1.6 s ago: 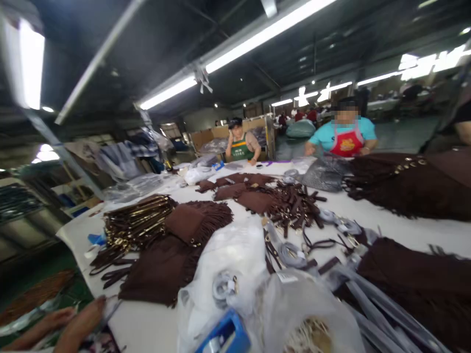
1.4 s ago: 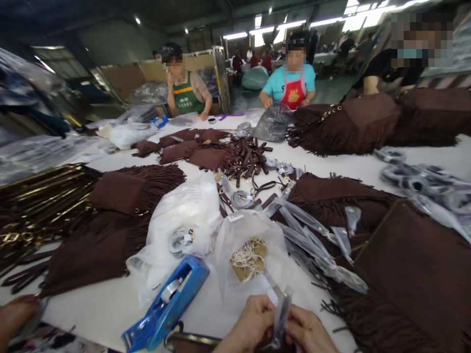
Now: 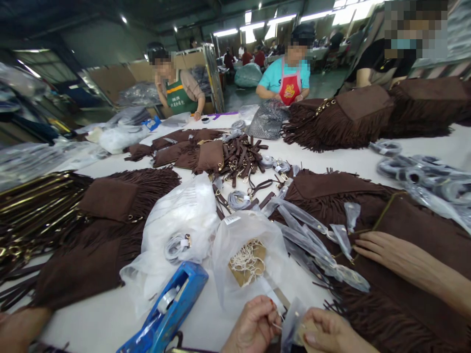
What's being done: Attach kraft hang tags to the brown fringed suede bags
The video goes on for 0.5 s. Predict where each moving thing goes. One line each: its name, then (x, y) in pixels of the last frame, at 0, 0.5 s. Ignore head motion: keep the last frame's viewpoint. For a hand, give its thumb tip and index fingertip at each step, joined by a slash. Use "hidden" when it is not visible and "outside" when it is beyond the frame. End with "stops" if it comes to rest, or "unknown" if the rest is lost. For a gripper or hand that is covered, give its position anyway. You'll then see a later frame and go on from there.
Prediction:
left hand: (273, 306)/(267, 313) (276, 317)/(278, 306)

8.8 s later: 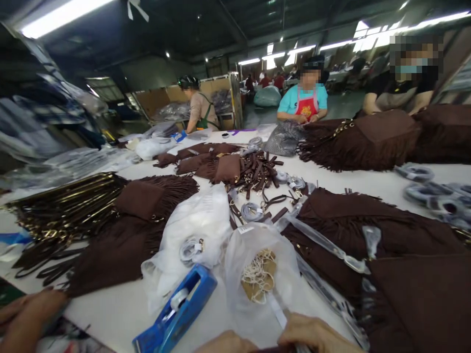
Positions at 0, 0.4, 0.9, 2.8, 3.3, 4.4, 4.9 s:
brown fringed suede bag: hidden (212, 344) (219, 341) (222, 335) (222, 335) (216, 347) outside
kraft hang tag with string: hidden hidden (270, 272) (279, 314) (293, 300) (294, 306) (297, 312)
left hand: outside (280, 351)/(280, 333) (271, 332)/(279, 325) (270, 286)/(276, 285) (260, 313)/(272, 296) (271, 319)/(279, 316) (272, 317)/(281, 316)
right hand: outside (293, 348)/(286, 334) (277, 285)/(274, 289) (309, 285)/(300, 283) (301, 297)/(295, 280) (289, 314)/(283, 309) (282, 320)/(276, 324)

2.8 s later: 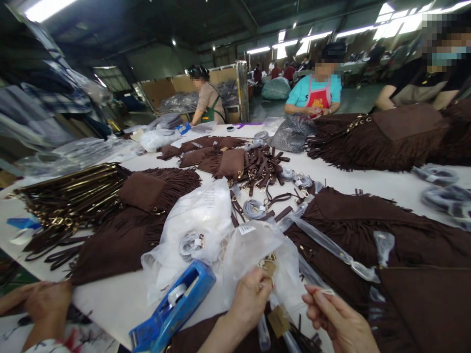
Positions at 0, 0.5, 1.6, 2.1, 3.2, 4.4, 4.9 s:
brown fringed suede bag: (217, 339) (217, 339) (213, 347) outside outside outside outside
kraft hang tag with string: (279, 321) (295, 305) (295, 310) (298, 317) hidden hidden hidden
left hand: (270, 290)/(276, 288) (259, 315)/(272, 298) (270, 322)/(278, 319) (271, 320)/(280, 319) (267, 310)/(276, 318) (284, 334)/(276, 329) (272, 336)/(274, 341)
right hand: (313, 294)/(303, 290) (303, 303)/(297, 285) (289, 319)/(282, 311) (281, 324)/(275, 327) (279, 318)/(279, 329) unknown

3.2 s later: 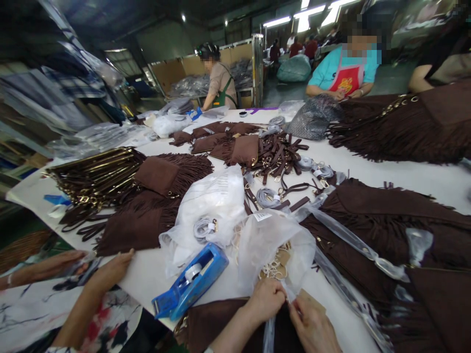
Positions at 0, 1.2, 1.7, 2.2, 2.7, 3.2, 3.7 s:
left hand: (281, 295)/(289, 303) (298, 319)/(289, 313) (286, 319)/(288, 324) (280, 297)/(281, 299) (276, 287)/(276, 289) (289, 301)/(287, 301) (285, 292)/(283, 294)

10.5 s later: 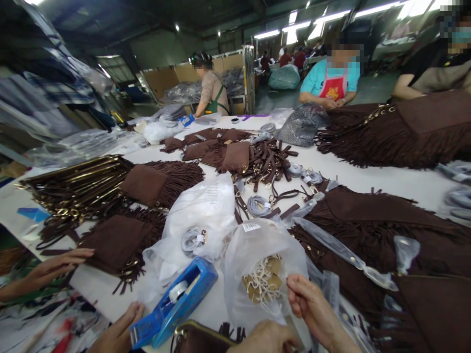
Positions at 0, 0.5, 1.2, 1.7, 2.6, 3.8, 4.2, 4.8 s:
brown fringed suede bag: (210, 340) (238, 335) (238, 335) (238, 335) (244, 347) stops
kraft hang tag with string: (298, 329) (301, 324) (306, 316) (321, 321) hidden hidden hidden hidden
left hand: (246, 347)/(249, 343) (291, 321)/(294, 294) (313, 300)/(315, 302) (325, 302)/(325, 301) outside outside outside outside
right hand: (288, 278)/(291, 289) (315, 298)/(313, 309) (314, 314)/(304, 288) (339, 313)/(329, 319) outside unknown

